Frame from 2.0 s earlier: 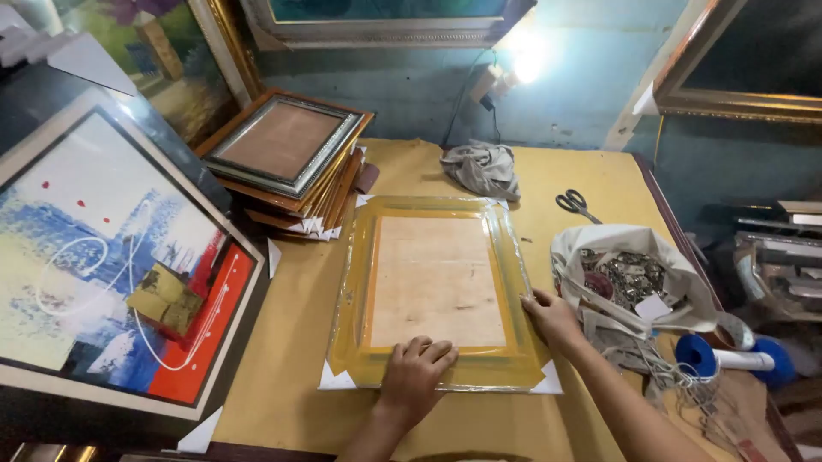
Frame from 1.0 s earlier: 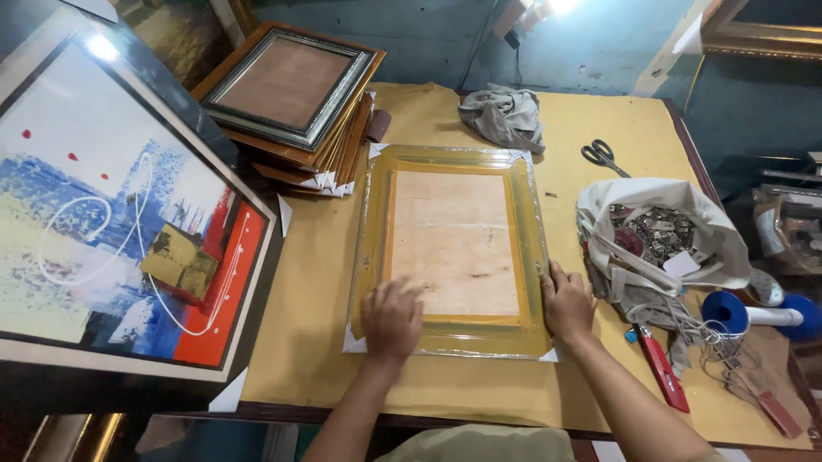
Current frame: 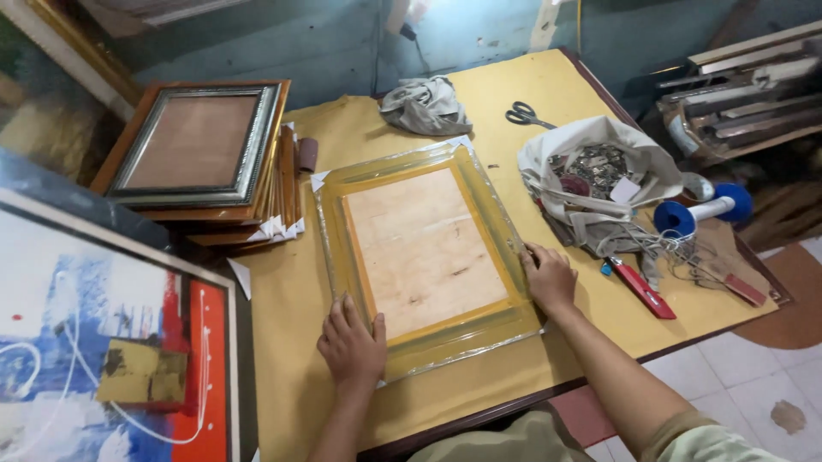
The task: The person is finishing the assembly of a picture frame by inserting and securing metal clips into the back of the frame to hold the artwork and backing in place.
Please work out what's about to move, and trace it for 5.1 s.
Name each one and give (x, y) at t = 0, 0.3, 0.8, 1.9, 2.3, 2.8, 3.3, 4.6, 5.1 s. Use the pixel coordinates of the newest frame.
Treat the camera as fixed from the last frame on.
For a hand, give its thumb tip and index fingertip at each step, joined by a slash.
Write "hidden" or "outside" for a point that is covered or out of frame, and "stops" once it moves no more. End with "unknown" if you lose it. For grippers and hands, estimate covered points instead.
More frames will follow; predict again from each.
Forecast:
white cloth bag of metal hardware: (596, 173) (596, 173) (596, 173) (598, 172) (603, 170) (591, 175) (592, 169) (573, 174) (570, 177)
left hand: (379, 317)/(346, 297) (380, 316)/(349, 295) (522, 275)/(494, 254) (592, 183)/(585, 179) (595, 183)/(601, 157) (598, 178)/(585, 182) (581, 178)/(579, 159) (555, 178)/(554, 160) (561, 174)/(545, 153)
right hand: (523, 250)/(526, 245) (530, 253)/(531, 238) (647, 198)/(629, 195) (630, 159)/(603, 152) (645, 174)/(616, 184) (613, 175)/(609, 177) (624, 154)/(603, 155) (599, 162)/(597, 166) (554, 168)/(548, 169)

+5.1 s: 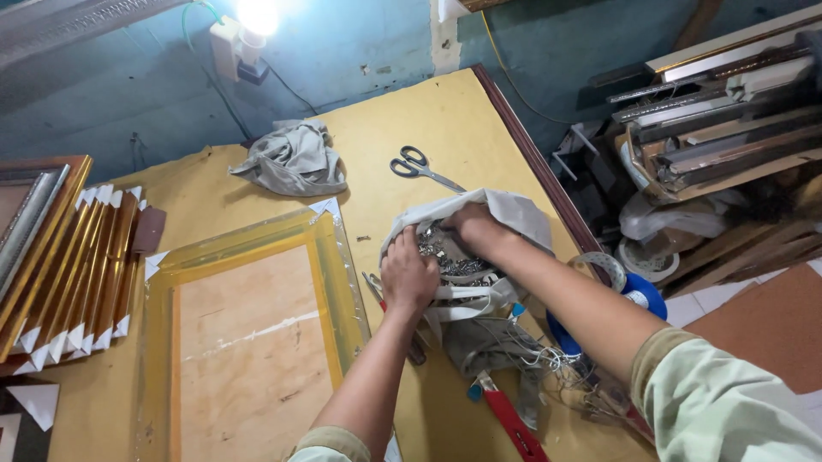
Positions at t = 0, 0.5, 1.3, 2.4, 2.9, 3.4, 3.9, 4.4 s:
left hand: (429, 261)/(413, 230) (430, 262)/(418, 234) (429, 262)/(428, 243) (434, 258)/(436, 261) (448, 260)/(445, 249) (447, 260)/(441, 257) (439, 258)/(439, 257) (439, 258)/(437, 259)
right hand: (450, 233)/(445, 231) (451, 207)/(456, 218) (448, 221)/(450, 224) (458, 261)/(454, 262) (446, 247)/(440, 248) (462, 242)/(467, 251) (476, 228)/(475, 228) (478, 268)/(479, 263)

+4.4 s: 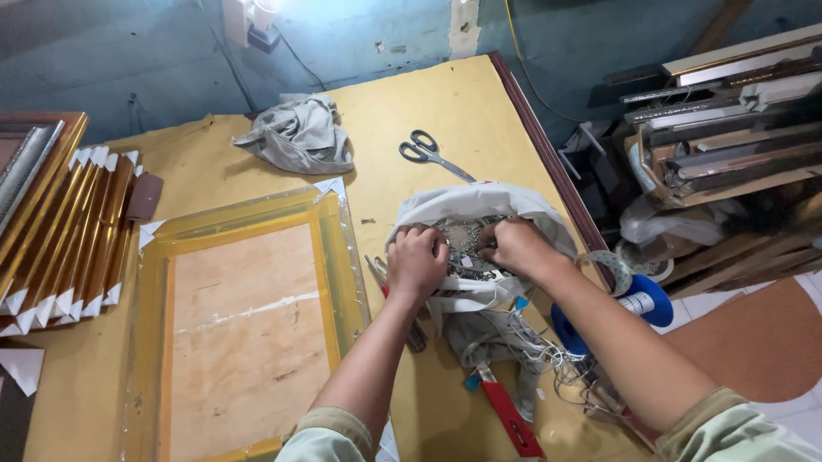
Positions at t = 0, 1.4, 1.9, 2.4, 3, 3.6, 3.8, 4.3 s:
right hand: (482, 257)/(482, 252) (520, 269)/(522, 265) (515, 278)/(513, 275) (506, 264)/(502, 253) (479, 261)/(487, 264) (488, 245)/(472, 253) (463, 270)/(460, 262) (459, 265)/(459, 255)

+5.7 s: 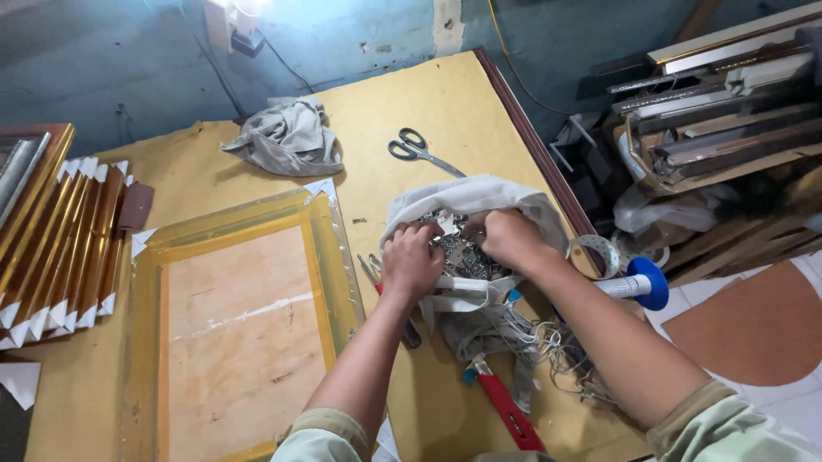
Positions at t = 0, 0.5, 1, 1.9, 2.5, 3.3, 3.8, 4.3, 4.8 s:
left hand: (436, 251)/(440, 238) (438, 250)/(437, 251) stops
right hand: (475, 239)/(465, 239) (470, 248)/(466, 245) (462, 243)/(462, 244) (454, 262)/(449, 257) (456, 251)/(452, 248) (471, 222)/(470, 231) (481, 211)/(453, 210) (481, 240)/(456, 206) (478, 235)/(462, 212)

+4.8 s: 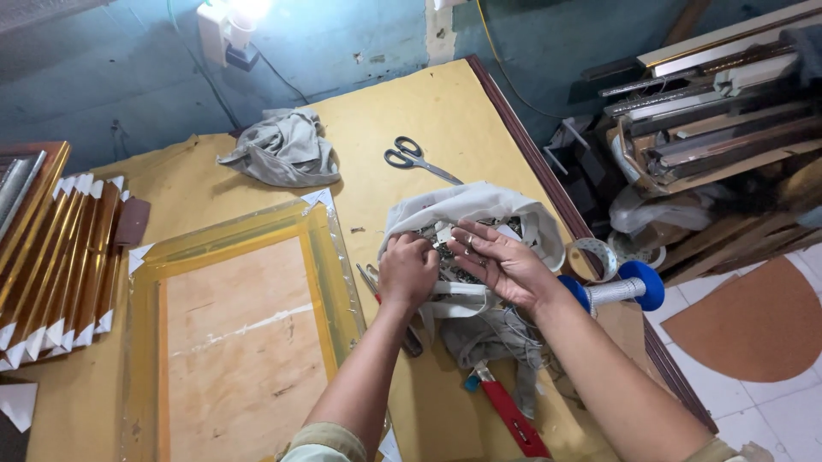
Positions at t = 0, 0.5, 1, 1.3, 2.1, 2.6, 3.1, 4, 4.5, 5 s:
handful of small metal clips: (474, 248) (479, 251) (484, 288) (457, 311) (281, 433) (257, 451) (271, 422) (245, 440) (253, 437) (255, 430)
left hand: (434, 253)/(433, 257) (434, 251)/(434, 250) (439, 282)/(427, 252) (383, 386)/(371, 355) (247, 430)/(252, 404) (259, 431)/(260, 410) (266, 400)/(267, 397) (251, 432)/(259, 424) (264, 427)/(267, 420) (266, 422)/(270, 412)
right hand: (476, 244)/(460, 221) (493, 234)/(464, 224) (513, 270)/(472, 255) (481, 297)/(447, 286) (291, 384)/(273, 378) (276, 428)/(278, 422) (288, 409)/(290, 398) (263, 426)/(260, 430) (269, 427)/(257, 420) (266, 429)/(254, 420)

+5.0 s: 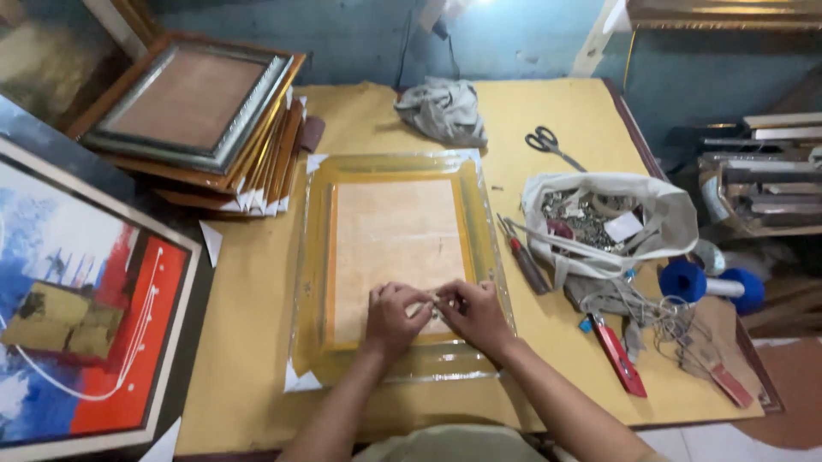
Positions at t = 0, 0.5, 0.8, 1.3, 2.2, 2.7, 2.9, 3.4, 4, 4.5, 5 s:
right hand: (440, 307)/(437, 295) (439, 310)/(439, 304) (434, 310)/(433, 303) (433, 309)/(430, 307) (434, 311)/(436, 315) (436, 306)/(436, 305) (433, 304)/(433, 303) (434, 309)/(429, 305) (433, 315)/(435, 312) (446, 301)/(446, 302) (439, 304)/(435, 297)

